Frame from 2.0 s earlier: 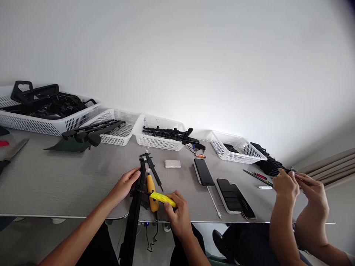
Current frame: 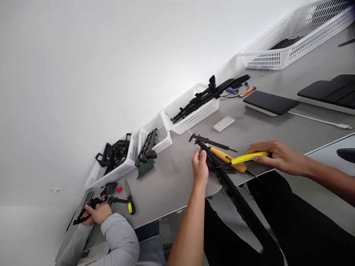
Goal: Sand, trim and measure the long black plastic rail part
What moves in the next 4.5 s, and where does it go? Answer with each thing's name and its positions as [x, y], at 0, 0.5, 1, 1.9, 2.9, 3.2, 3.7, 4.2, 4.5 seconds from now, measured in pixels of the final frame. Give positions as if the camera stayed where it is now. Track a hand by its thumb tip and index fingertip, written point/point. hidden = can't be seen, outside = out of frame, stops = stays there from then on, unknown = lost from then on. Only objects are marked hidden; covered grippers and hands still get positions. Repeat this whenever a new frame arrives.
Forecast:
long black plastic rail: [241, 205] [238, 199] [235, 195] [240, 200] [240, 199] [239, 197] stops
yellow utility knife: [246, 158] [245, 158] [241, 155] [237, 152] stops
left hand: [205, 149]/[207, 149] [205, 148]/[207, 148] [204, 148]/[208, 150] [203, 148]/[204, 149] [199, 149]/[200, 148] stops
right hand: [247, 158]/[245, 161] [245, 157]/[247, 160] [243, 153]/[245, 159] [238, 147]/[249, 155] [240, 152]/[242, 156] stops

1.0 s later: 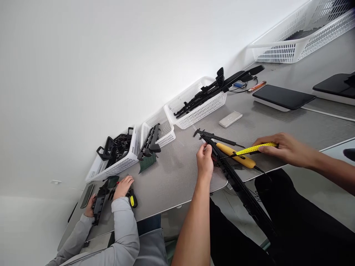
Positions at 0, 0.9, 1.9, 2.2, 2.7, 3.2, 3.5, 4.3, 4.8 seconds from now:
long black plastic rail: [241, 191] [246, 196] [246, 194] [245, 192] [244, 193] [244, 193] [244, 191] [241, 190] [240, 189]
yellow utility knife: [250, 150] [245, 146] [245, 147] [244, 148] [244, 147] [243, 147] stops
left hand: [210, 142]/[213, 144] [208, 143]/[210, 144] [205, 143]/[205, 143] stops
right hand: [253, 147]/[253, 154] [247, 142]/[258, 151] [249, 147]/[250, 151] [249, 147]/[251, 151] [248, 148]/[250, 151] stops

